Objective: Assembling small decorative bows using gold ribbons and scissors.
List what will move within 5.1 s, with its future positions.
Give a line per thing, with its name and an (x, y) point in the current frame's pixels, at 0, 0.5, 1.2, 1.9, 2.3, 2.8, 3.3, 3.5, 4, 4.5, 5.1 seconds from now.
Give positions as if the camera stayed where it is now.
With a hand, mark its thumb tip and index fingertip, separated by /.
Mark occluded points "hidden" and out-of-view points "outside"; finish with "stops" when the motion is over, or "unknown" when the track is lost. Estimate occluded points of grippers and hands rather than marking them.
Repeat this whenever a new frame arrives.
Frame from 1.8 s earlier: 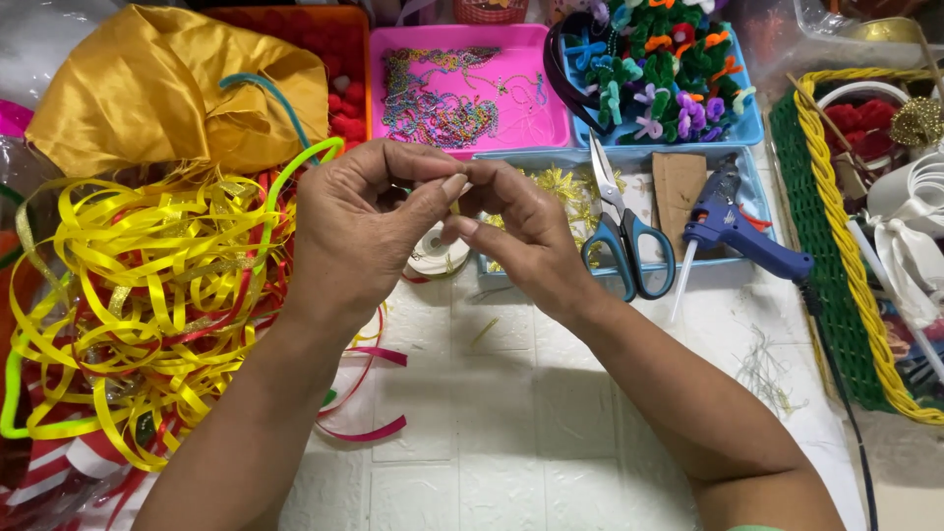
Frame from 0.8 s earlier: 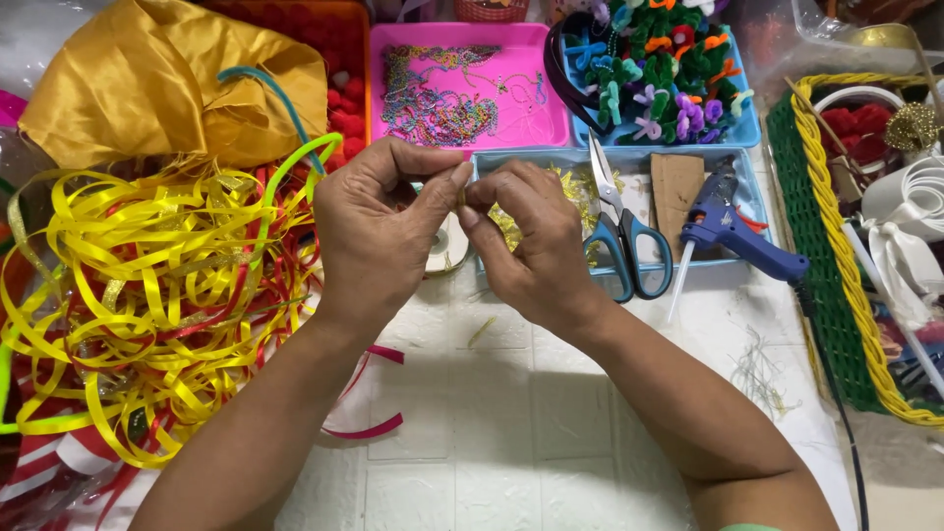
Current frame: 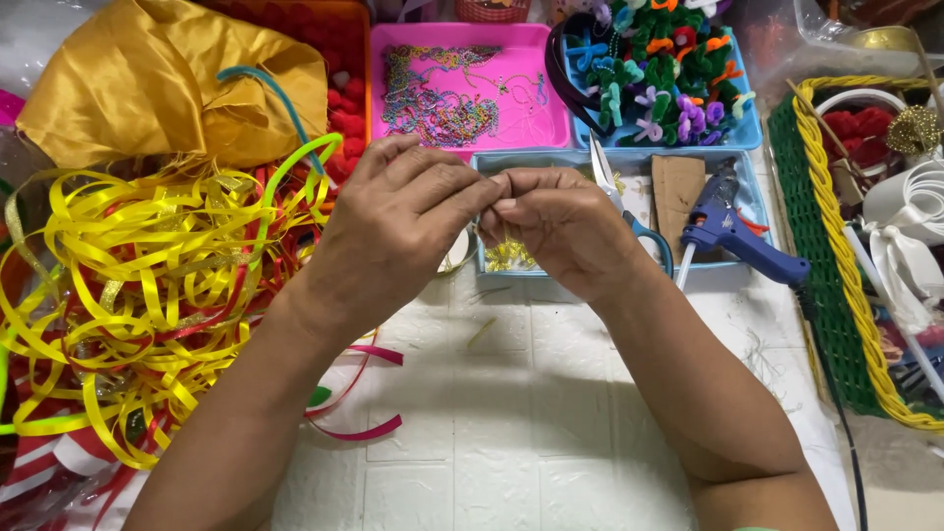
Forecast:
short gold ribbon piece: (497, 204) (487, 196) (494, 182) (496, 181) (494, 189) (491, 190) (502, 200) (499, 188) (502, 184) (504, 190) (484, 165)
left hand: (472, 196)/(499, 178) (453, 175)/(471, 162) (476, 187)/(489, 167) (475, 195)/(491, 184) (469, 190)/(483, 175) (482, 203)/(496, 189) (498, 200)/(517, 190) (513, 225)/(502, 167) (493, 212)/(497, 170) (497, 214)/(502, 198) (475, 190)/(475, 201)
right hand: (505, 211)/(494, 219) (498, 198)/(498, 211) (506, 189)/(495, 194) (493, 189)/(507, 175) (521, 179)/(493, 171) (500, 193)/(494, 177) (512, 180)/(513, 187) (524, 166)/(533, 186) (526, 162)/(534, 181) (522, 167)/(529, 189) (529, 158)/(526, 128)

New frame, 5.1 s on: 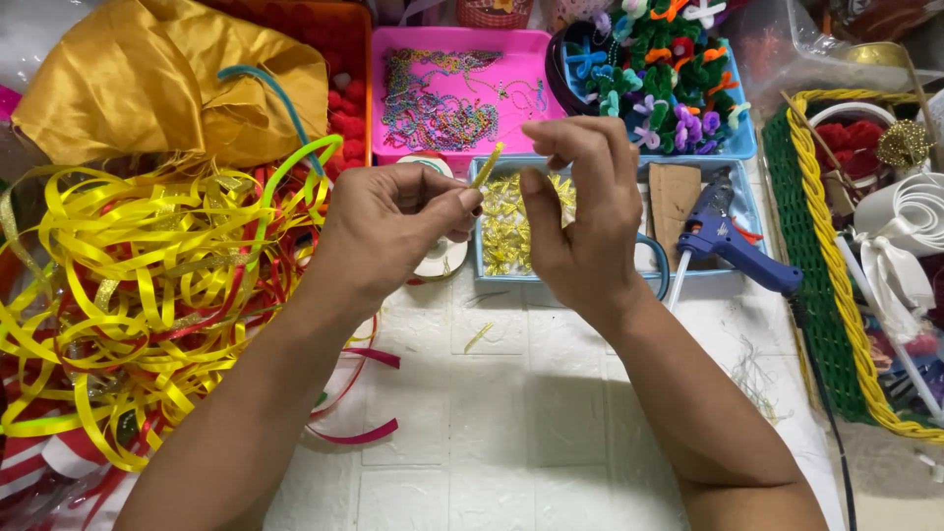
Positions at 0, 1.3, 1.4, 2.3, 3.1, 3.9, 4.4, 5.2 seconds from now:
short gold ribbon piece: (485, 170) (499, 202) (501, 205) (479, 205) (463, 205) (462, 201) (444, 186) (454, 193)
left hand: (476, 194)/(476, 206) (497, 209)/(499, 182) (496, 205)/(498, 181) (484, 189)/(475, 178) (464, 173)/(459, 171) (458, 164)/(455, 168) (438, 148)/(432, 153) (442, 153)/(434, 153)
right hand: (531, 164)/(529, 135) (495, 194)/(494, 191) (490, 197)/(492, 191) (482, 202)/(480, 200) (473, 212)/(460, 199) (461, 225)/(471, 222) (471, 211)/(455, 164) (476, 209)/(453, 199)

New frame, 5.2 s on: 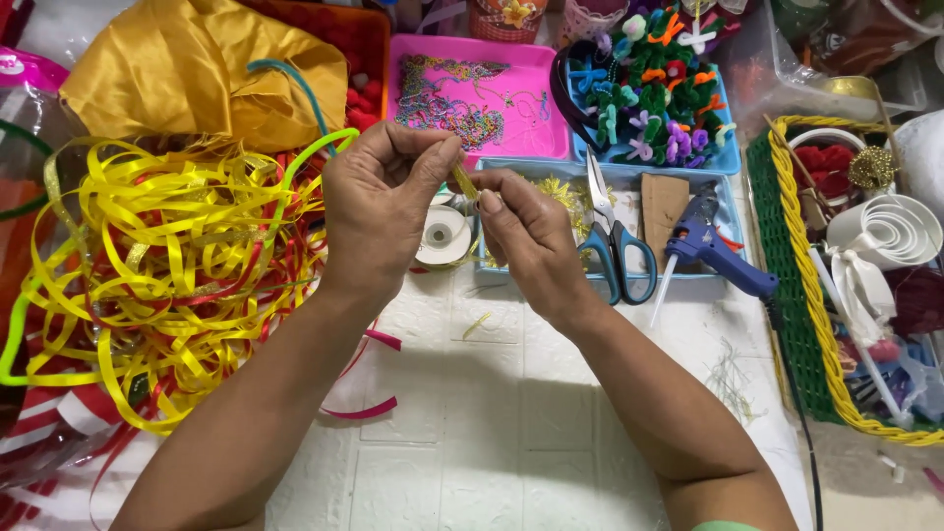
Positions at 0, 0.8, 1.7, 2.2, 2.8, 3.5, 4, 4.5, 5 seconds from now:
short gold ribbon piece: (465, 181) (457, 178) (468, 179) (488, 189) (485, 180) (489, 186) (497, 191) (495, 187) (495, 199)
left hand: (456, 144)/(449, 144) (448, 148)/(440, 146) (446, 157)/(457, 135) (470, 195)/(490, 178) (468, 192)/(478, 175) (474, 196)/(490, 178) (478, 199)/(499, 186) (481, 196)/(495, 194) (488, 207)/(504, 207)
right hand: (484, 197)/(462, 189) (464, 196)/(440, 201) (491, 196)/(483, 216) (493, 194)/(490, 217) (486, 193)/(480, 204) (486, 196)/(481, 215) (489, 192)/(502, 210) (515, 178)/(499, 170) (506, 185)/(503, 197)

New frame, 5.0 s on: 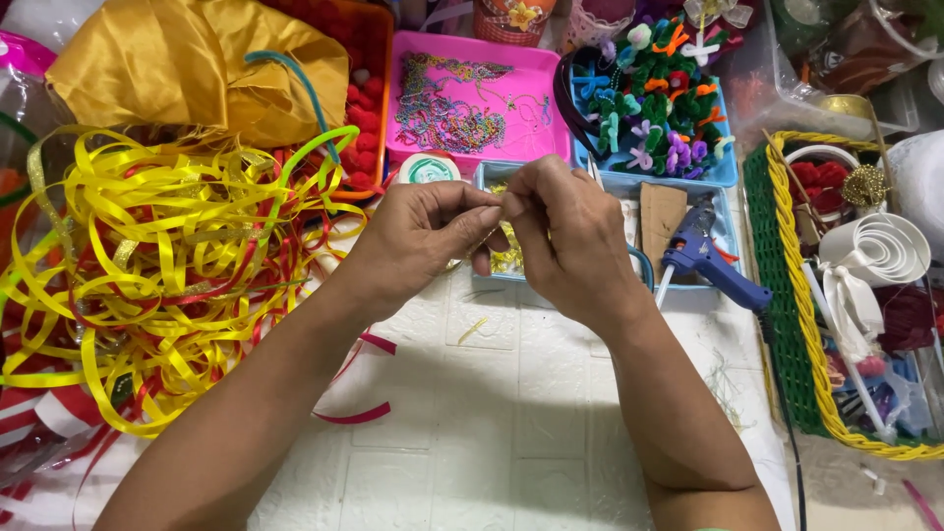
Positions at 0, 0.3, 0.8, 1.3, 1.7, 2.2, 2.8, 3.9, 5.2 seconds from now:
short gold ribbon piece: (501, 205) (505, 198) (507, 200) (506, 195) (501, 205) (502, 203) (489, 203) (486, 190) (458, 178)
left hand: (494, 212)/(510, 213) (498, 233)/(501, 178) (480, 222)/(496, 206) (472, 216)/(488, 207) (477, 222)/(498, 208) (481, 221)/(490, 211) (485, 222)/(492, 211) (489, 198)/(485, 180) (456, 162)/(451, 163)
right hand: (514, 191)/(510, 203) (537, 172)/(531, 187) (542, 173)/(530, 190) (536, 176)/(507, 173) (522, 186)/(518, 201) (523, 180)/(512, 182) (511, 187)/(503, 194) (486, 202)/(483, 187) (473, 205)/(463, 182)

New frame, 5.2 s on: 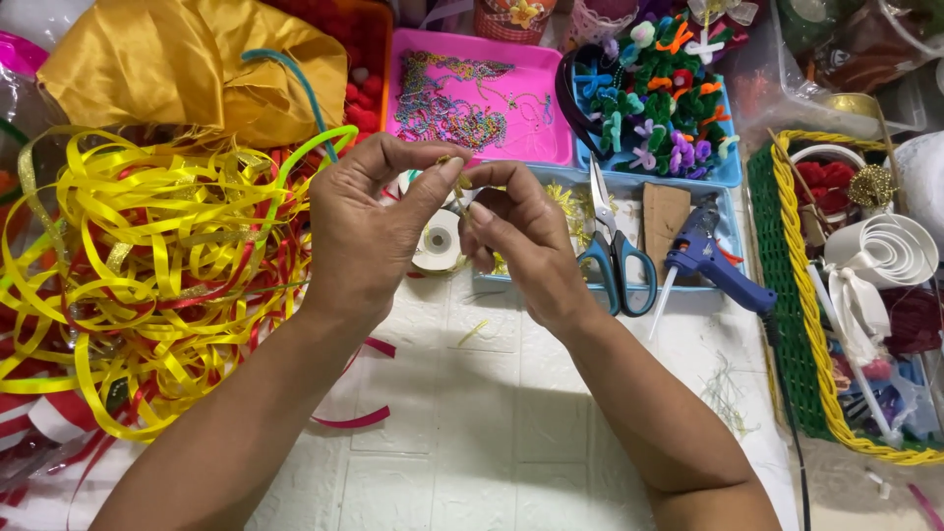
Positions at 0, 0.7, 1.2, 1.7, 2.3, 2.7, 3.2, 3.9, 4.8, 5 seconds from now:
short gold ribbon piece: (457, 180) (463, 188) (474, 194) (474, 192) (470, 197) (467, 201) (463, 196) hidden (483, 184) (490, 186)
left hand: (455, 163)/(450, 165) (451, 165)/(444, 162) (466, 173)/(457, 162) (472, 175)/(454, 148) (469, 171)/(450, 145) (469, 174)/(459, 163) (468, 170)/(450, 152) (462, 177)/(488, 170) (452, 188)/(478, 163) (462, 199)/(489, 179)
right hand: (473, 207)/(463, 183) (507, 215)/(512, 192) (485, 211)/(473, 186) (480, 207)/(487, 228) (469, 211)/(475, 237) (467, 214)/(463, 238) (466, 208)/(465, 228) (482, 198)/(486, 218) (497, 197)/(494, 214) (497, 194)/(492, 205)

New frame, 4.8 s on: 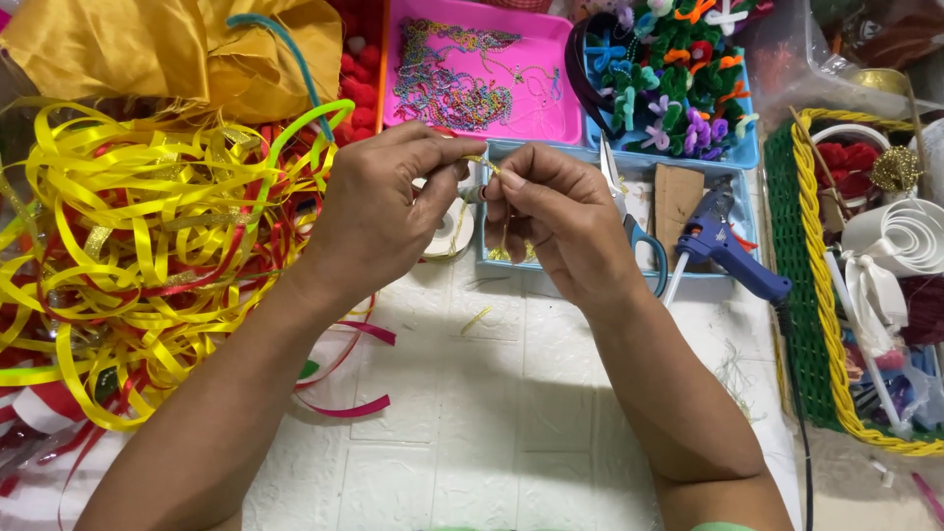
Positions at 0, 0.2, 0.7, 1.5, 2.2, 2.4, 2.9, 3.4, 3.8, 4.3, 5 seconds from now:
short gold ribbon piece: (488, 164) (495, 165) (501, 165) (504, 169) (500, 162) (497, 164) (487, 164) (485, 178) (486, 186) (489, 192) (484, 198)
left hand: (454, 168)/(483, 141) (465, 179)/(494, 158) (489, 186)/(513, 157) (501, 184)/(520, 178) (502, 171)/(525, 175) (487, 174)/(507, 181) (478, 174)/(494, 181) (484, 185)/(503, 189) (486, 195)/(501, 203) (487, 238)/(490, 177) (483, 215)/(492, 202)
right hand: (503, 178)/(500, 196) (502, 175)/(497, 186) (501, 177)/(511, 192) (509, 174)/(520, 184) (509, 172)/(507, 187) (498, 176)/(510, 176) (488, 167)/(479, 154) (492, 163)/(485, 168) (497, 164)/(493, 180) (520, 155)/(506, 174) (495, 167)/(492, 189)

